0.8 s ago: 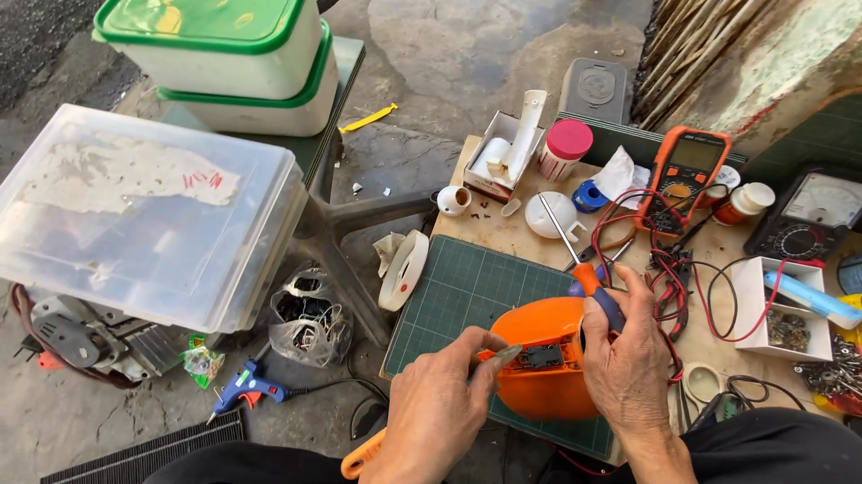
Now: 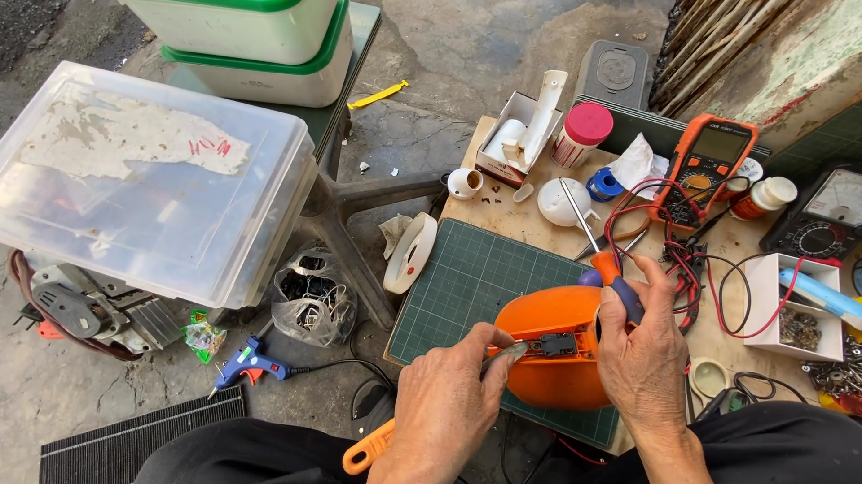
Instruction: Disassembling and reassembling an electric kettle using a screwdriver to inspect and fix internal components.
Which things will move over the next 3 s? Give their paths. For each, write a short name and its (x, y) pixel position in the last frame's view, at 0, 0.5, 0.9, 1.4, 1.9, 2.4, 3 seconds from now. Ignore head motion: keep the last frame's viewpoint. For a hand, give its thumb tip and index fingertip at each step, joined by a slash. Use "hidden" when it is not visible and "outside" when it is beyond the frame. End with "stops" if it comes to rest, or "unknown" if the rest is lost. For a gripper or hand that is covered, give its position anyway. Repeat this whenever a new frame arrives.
screwdriver with orange and blue handle: (603, 263) (605, 264) (609, 267) (615, 259) (626, 260) (623, 260) (635, 255)
orange-handled metal scraper: (374, 445) (369, 421) (369, 399) (378, 389) (382, 418) (379, 428) (425, 404)
left hand: (507, 356)/(501, 344) (506, 369)/(507, 351) (506, 374)/(500, 357) (511, 381)/(506, 365) (519, 374)/(522, 363) (517, 382)/(508, 346) (555, 377)/(549, 345)
right hand: (610, 295)/(638, 257) (610, 298)/(638, 260) (616, 298)/(641, 263) (624, 282)/(640, 262) (638, 282)/(653, 263) (635, 284)/(648, 262) (648, 280)/(661, 260)

